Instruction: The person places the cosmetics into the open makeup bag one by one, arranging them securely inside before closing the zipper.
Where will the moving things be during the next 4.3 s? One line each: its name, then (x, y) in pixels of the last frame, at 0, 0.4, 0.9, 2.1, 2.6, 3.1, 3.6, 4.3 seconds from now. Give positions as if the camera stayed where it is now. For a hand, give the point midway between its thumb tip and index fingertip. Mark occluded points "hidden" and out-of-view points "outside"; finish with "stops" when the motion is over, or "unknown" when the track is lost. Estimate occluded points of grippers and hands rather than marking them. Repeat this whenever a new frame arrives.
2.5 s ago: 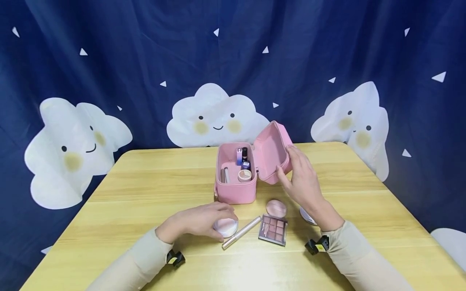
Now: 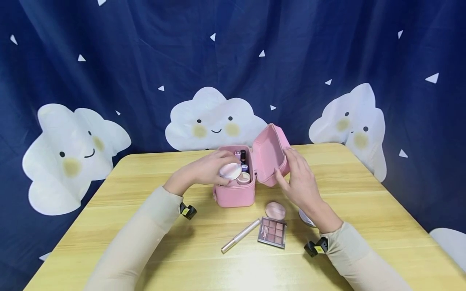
round white powder compact: (230, 171) (234, 171) (235, 179) (238, 182) (238, 182) hidden hidden hidden
left hand: (234, 173) (238, 174) (236, 180) (239, 184) stops

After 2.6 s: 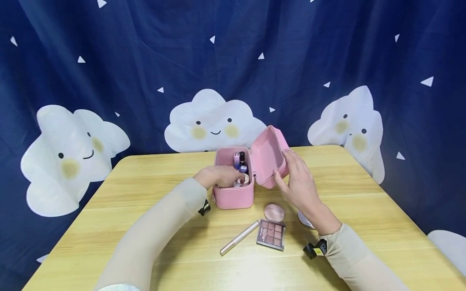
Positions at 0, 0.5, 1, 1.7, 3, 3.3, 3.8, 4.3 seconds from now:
slim silver makeup pen: (240, 238) (240, 238) (240, 238) (240, 238) (240, 238) (239, 237) (237, 232) (237, 228)
left hand: (239, 186) (238, 187) (237, 184) (240, 183) (248, 229) (247, 238) (243, 237) (241, 231)

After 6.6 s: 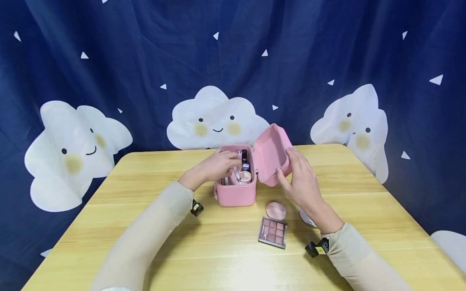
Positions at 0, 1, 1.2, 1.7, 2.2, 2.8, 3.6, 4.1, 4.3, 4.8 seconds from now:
slim silver makeup pen: (236, 172) (236, 178) (235, 179) hidden hidden (228, 177) stops
left hand: (235, 170) (239, 178) (236, 180) (231, 176) (228, 175) (234, 174) (223, 182) (220, 188) (221, 190) (226, 196)

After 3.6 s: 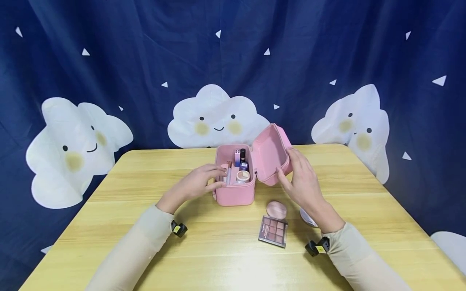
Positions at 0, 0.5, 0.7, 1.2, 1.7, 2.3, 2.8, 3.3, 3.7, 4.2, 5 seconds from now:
left hand: (225, 181) (222, 187) (222, 189) (227, 195) (236, 200) (231, 196) (217, 184) (220, 194) (234, 198) (223, 174) (194, 144)
right hand: (283, 159) (283, 158) (284, 158) (286, 157) (255, 183) (251, 199) (262, 195) (271, 184) (264, 183) (255, 195) (261, 191)

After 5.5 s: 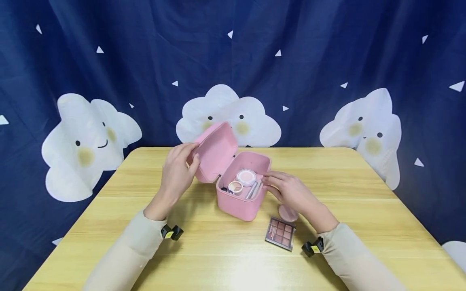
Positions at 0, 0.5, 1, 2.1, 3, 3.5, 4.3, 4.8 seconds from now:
small round pink compact: (288, 213) (288, 213) (288, 213) (288, 213) (286, 213) (279, 194) (246, 181) (236, 180)
left hand: (195, 149) (195, 156) (206, 163) (202, 168) (204, 169) stops
right hand: (263, 185) (250, 195) (253, 202) (282, 200) (287, 215) (275, 194) (243, 181) (235, 183)

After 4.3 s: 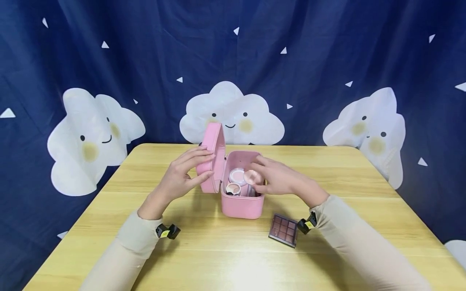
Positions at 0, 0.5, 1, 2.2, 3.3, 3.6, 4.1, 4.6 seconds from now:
small round pink compact: (253, 178) (242, 177) (236, 180) (237, 186) (239, 191) stops
right hand: (248, 179) (239, 180) (233, 186) (236, 181) (267, 196) (272, 215) (272, 231) (271, 233)

